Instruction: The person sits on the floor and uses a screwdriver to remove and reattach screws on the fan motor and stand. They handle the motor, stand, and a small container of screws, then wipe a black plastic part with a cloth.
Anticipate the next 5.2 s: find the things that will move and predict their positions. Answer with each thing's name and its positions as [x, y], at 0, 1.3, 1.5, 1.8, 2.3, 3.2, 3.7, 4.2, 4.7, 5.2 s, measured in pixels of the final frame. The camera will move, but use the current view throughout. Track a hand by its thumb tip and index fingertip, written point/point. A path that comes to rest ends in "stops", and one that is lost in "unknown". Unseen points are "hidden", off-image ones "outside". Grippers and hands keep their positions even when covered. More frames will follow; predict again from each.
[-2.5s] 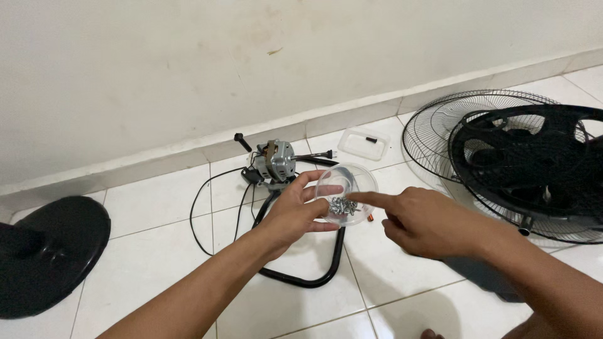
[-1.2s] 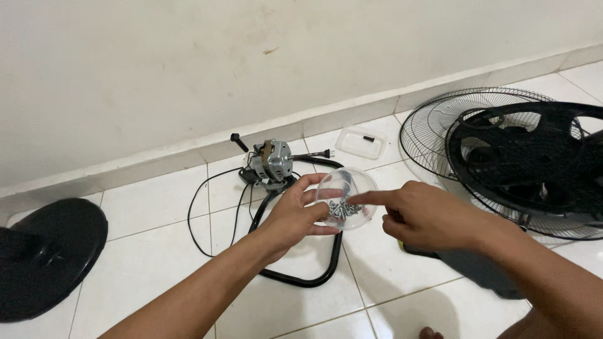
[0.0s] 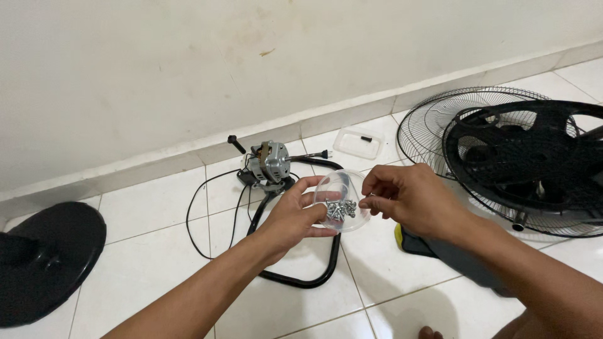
clear round container of screws: [343, 201] [352, 212] [352, 212] [344, 200] [342, 199] [341, 199] [342, 198] [350, 220] [366, 238] [364, 230]
small silver screw: [363, 201] [370, 195] [369, 194] [369, 186] [370, 182] [374, 170] [382, 168] hidden hidden hidden
left hand: [325, 212]/[328, 185] [335, 221]/[336, 197] [335, 220]/[335, 198] [328, 210]/[326, 184] [324, 212]/[326, 183] [323, 210]/[325, 184] [325, 202]/[323, 183] [341, 220]/[343, 220] [359, 235]/[359, 237] [313, 213]/[308, 212]
right hand: [361, 204]/[366, 196] [375, 198]/[367, 191] [375, 199]/[365, 190] [375, 190]/[369, 183] [375, 184]/[368, 186] [383, 173]/[365, 167] [391, 163]/[378, 172] [401, 187]/[397, 181] [414, 182]/[418, 174] [366, 167]/[369, 165]

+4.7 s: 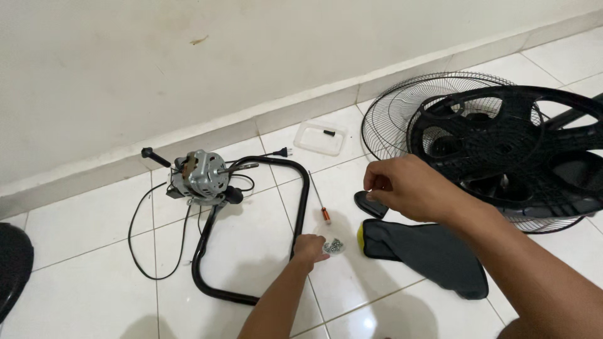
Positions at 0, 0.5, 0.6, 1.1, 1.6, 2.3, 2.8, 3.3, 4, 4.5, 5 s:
silver fan motor: [202, 176] [202, 176] [202, 176] [208, 169] [205, 178] [204, 178] [207, 173] stops
left hand: [324, 240]/[325, 241] [262, 234]/[258, 230] [218, 220]/[212, 223] [188, 196]/[166, 173] [204, 202]/[177, 179] [192, 206]/[185, 186] [203, 203]/[196, 187] [202, 198]/[202, 188] [196, 202]/[202, 195] [201, 203]/[195, 176] [184, 195]/[193, 171]
right hand: [368, 199]/[373, 190] [313, 185]/[317, 182] [301, 190]/[303, 188] [220, 234]/[221, 228] [270, 188]/[268, 181] [307, 195]/[306, 189] [241, 234]/[236, 228] [203, 228]/[206, 206] [201, 220]/[204, 203] [206, 213]/[205, 207] [210, 209]/[211, 206]

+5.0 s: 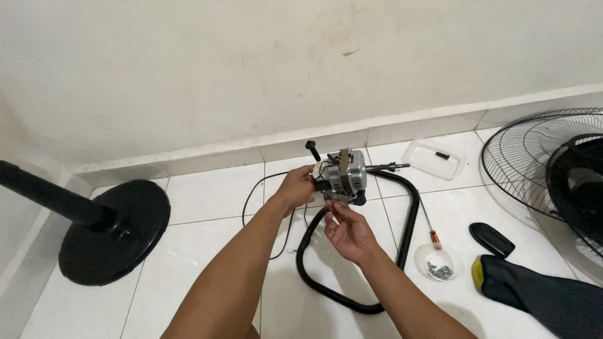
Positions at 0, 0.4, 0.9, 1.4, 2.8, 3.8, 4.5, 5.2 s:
left hand: [311, 188]/[319, 169] [318, 194]/[321, 177] [322, 191]/[327, 185] [317, 191]/[325, 183] [325, 165]/[324, 183] [316, 178]/[318, 185] stops
right hand: [337, 205]/[338, 203] [335, 206]/[334, 203] [337, 205]/[332, 200] [349, 198]/[345, 194] [344, 208]/[342, 205] [327, 197]/[328, 196] [326, 197]/[329, 198] [327, 198]/[324, 196]

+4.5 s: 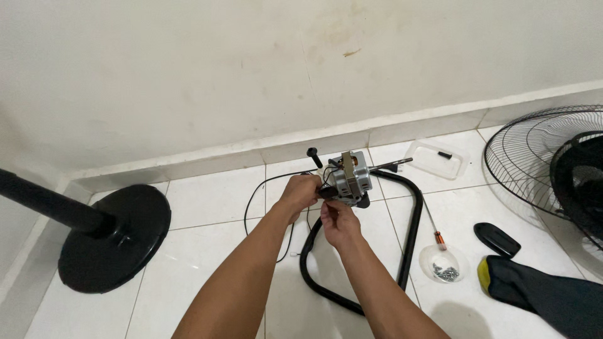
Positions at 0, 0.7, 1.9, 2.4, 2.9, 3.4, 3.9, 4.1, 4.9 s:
orange-handled screwdriver: [433, 225] [433, 225] [433, 225] [439, 211] [443, 199] [349, 231] stops
right hand: [330, 200]/[333, 201] [332, 201]/[328, 200] [334, 206]/[327, 202] [429, 217]/[438, 215] [433, 215]/[440, 215] [351, 244]/[351, 241] [351, 239]/[351, 238] stops

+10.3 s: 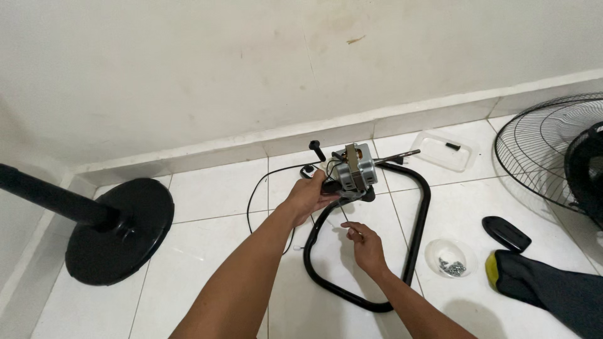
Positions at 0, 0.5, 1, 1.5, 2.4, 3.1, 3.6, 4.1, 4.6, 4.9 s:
orange-handled screwdriver: [350, 224] [350, 227] [349, 227] [354, 226] [354, 241] [379, 238] [379, 235] [382, 237] [381, 240] [441, 252]
left hand: [322, 172]/[335, 186] [320, 172]/[334, 185] [321, 173]/[333, 186] [322, 175]/[333, 188] [322, 174]/[332, 189] [325, 201]/[319, 195] [331, 188]/[332, 183] [331, 189]/[332, 184] [333, 190]/[331, 186] [328, 188]/[333, 189]
right hand: [352, 230]/[343, 226] [348, 237]/[354, 229] [361, 231]/[356, 229] [364, 224]/[357, 229] [372, 242]/[366, 247] [393, 239]/[390, 242] [393, 242]/[390, 244] [396, 244]/[393, 245] [394, 254]/[387, 247] [422, 266]/[421, 267]

